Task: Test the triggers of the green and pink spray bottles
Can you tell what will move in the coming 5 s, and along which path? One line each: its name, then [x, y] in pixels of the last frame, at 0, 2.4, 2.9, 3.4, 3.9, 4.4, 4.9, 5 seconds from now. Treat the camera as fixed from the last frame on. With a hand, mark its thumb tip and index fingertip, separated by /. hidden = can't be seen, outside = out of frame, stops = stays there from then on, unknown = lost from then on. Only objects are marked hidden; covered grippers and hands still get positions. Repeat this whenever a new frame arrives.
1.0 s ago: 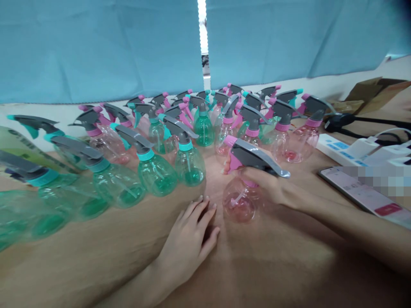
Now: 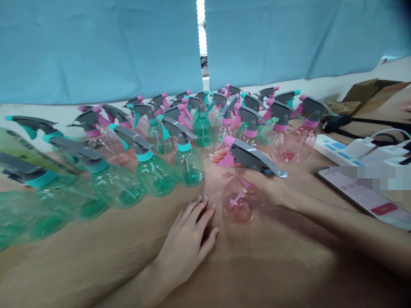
pink spray bottle with grey head: [243, 185] [241, 183] [243, 185] [247, 187] [223, 160] [217, 151] stops
right hand: [230, 171]/[226, 167] [238, 173]/[238, 171] [221, 173]/[219, 150] [247, 202]/[250, 167] [220, 165]/[232, 158] [212, 154]/[223, 148] [242, 154]/[244, 147] [254, 151]/[257, 146]

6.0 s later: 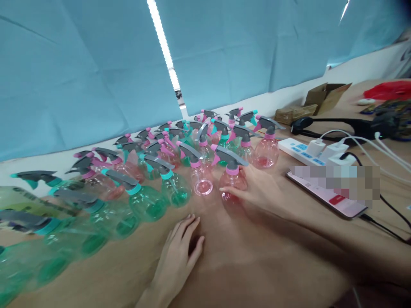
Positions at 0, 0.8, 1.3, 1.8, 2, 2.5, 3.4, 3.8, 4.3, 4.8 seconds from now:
pink spray bottle with grey head: [232, 179] [213, 256] [215, 238] [211, 221] [206, 219] [207, 218] [213, 218] [210, 220] stops
left hand: [199, 236]/[201, 220] [226, 275]/[209, 226] [226, 263]/[213, 225] [212, 251]/[209, 224] stops
right hand: [224, 189]/[235, 175] [194, 255]/[200, 225] [200, 223]/[198, 222] [198, 204]/[206, 205] [198, 204]/[207, 206] [200, 202]/[212, 206] [201, 205]/[202, 204] [201, 205]/[205, 207] [202, 203]/[201, 202] unknown

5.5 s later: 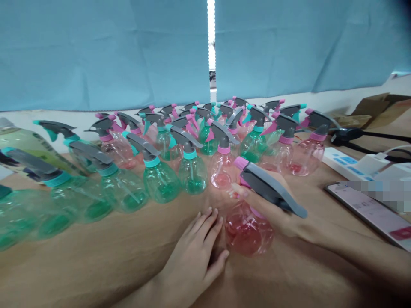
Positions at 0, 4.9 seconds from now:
right hand: [238, 188]/[261, 200] [235, 194]/[225, 186]

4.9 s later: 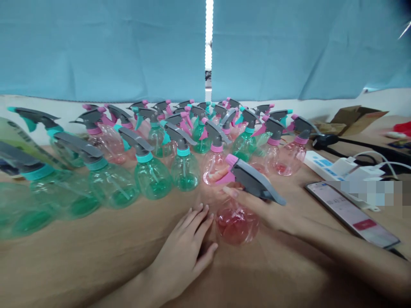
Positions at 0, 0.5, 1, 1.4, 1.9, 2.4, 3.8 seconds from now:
right hand: [226, 189]/[217, 182] [226, 190]/[215, 182] [226, 193]/[222, 188] [226, 192]/[217, 182] [227, 190]/[217, 184] [227, 192]/[230, 190] [225, 189]/[219, 187]

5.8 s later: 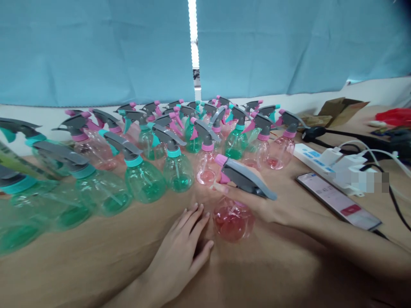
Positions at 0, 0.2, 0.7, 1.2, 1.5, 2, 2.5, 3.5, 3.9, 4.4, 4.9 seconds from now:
pink spray bottle with grey head: [235, 204] [238, 206] [243, 207] [250, 206] [248, 172] [238, 155] [233, 150] stops
pink spray bottle with grey head: [261, 145] [261, 145] [261, 145] [261, 145] [261, 145] [261, 145] [261, 145] [259, 143] [271, 155] [261, 203] [250, 231]
left hand: [211, 242]/[209, 216] [210, 241]/[210, 215] [209, 239]/[209, 214] [208, 236]/[208, 211] [212, 231]/[211, 209] [221, 220]/[221, 200] [233, 211]/[234, 193] [237, 200]/[236, 185] [238, 201]/[236, 185] [258, 235]/[241, 191] [251, 267]/[242, 214]
right hand: [216, 184]/[226, 189] [220, 186]/[240, 192] [219, 207]/[222, 187] [251, 220]/[246, 185] [246, 181]/[249, 165] [237, 159]/[242, 152] [230, 154]/[238, 148] [252, 145]/[261, 136] [267, 159]/[272, 149] [263, 214]/[266, 193] [231, 227]/[231, 211]

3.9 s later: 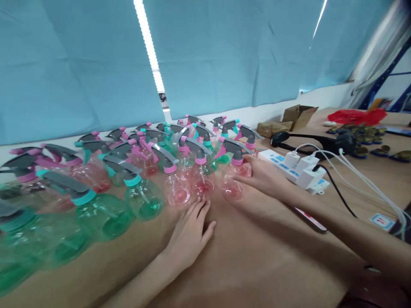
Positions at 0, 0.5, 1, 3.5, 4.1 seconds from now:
pink spray bottle with grey head: [236, 170] [222, 226] [206, 263] [183, 234] [181, 234]
left hand: [211, 222]/[210, 204] [229, 261]/[209, 212] [219, 305]/[207, 242] [180, 281]/[184, 246] [181, 283]/[184, 247]
right hand: [232, 175]/[238, 163] [222, 240]/[229, 213] [166, 274]/[178, 249] [163, 222]/[156, 236] [165, 225]/[169, 233]

